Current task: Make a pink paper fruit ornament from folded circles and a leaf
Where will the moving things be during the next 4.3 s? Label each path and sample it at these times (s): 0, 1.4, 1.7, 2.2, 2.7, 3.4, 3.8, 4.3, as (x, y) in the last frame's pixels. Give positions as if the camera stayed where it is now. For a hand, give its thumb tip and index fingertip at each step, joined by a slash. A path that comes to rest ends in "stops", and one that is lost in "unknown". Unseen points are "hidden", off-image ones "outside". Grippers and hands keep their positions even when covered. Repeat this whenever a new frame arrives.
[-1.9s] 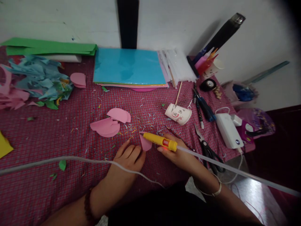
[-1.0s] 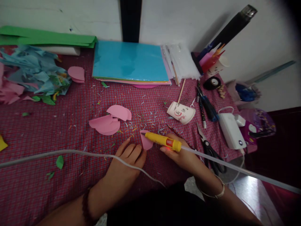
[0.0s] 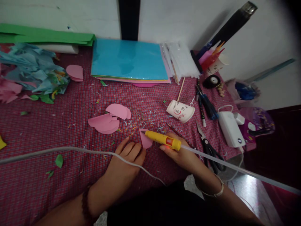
right hand: (162, 145)/(165, 145) (162, 149)/(166, 149) (160, 150)/(165, 149) (157, 150)/(166, 149) (158, 150)/(168, 150) (158, 150)/(168, 150) (159, 151)/(168, 151) (158, 148)/(167, 148)

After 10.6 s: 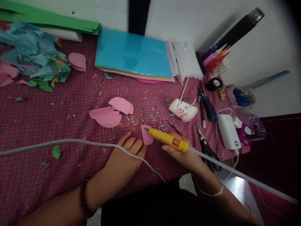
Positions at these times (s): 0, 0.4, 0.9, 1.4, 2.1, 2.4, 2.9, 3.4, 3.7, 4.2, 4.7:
yellow hot glue gun: (169, 140) (174, 141) (175, 141) (175, 141) (175, 141) (174, 142) (174, 142) (170, 140) (169, 140) (168, 139) (168, 142)

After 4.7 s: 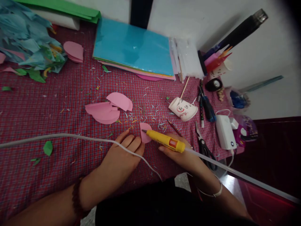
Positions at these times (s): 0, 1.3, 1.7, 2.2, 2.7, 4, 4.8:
yellow hot glue gun: (166, 141) (172, 141) (168, 139) (171, 145) (171, 145) (166, 139) (168, 141)
left hand: (139, 150)/(144, 146) (139, 150)/(144, 146) (136, 148)/(143, 145) (234, 211)/(246, 183) (230, 204)/(221, 188) (146, 163)/(150, 151) (144, 162)/(150, 151)
right hand: (160, 146)/(162, 145) (163, 146)/(166, 146) (161, 145)/(163, 142) (163, 152)/(163, 150) (172, 151)/(168, 148) (158, 146)/(165, 146) (158, 148)/(164, 147)

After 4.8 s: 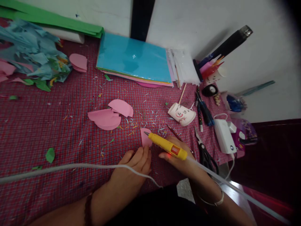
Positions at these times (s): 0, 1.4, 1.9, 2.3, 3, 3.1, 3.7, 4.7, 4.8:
yellow hot glue gun: (168, 146) (172, 144) (175, 137) (174, 136) (175, 133) (175, 133) (177, 136) (174, 135) (175, 134)
left hand: (145, 168)/(151, 156) (147, 167)/(151, 156) (146, 165)/(150, 155) (148, 166)/(151, 156) (149, 163)/(151, 155) (149, 162)/(151, 155) (148, 164)/(151, 156) stops
right hand: (158, 153)/(164, 152) (161, 152)/(163, 145) (167, 150)/(170, 147) (166, 148)/(168, 142) (166, 146)/(169, 141) (167, 146)/(169, 141) (167, 148)/(169, 144) (164, 145)/(165, 139) (165, 144)/(166, 139)

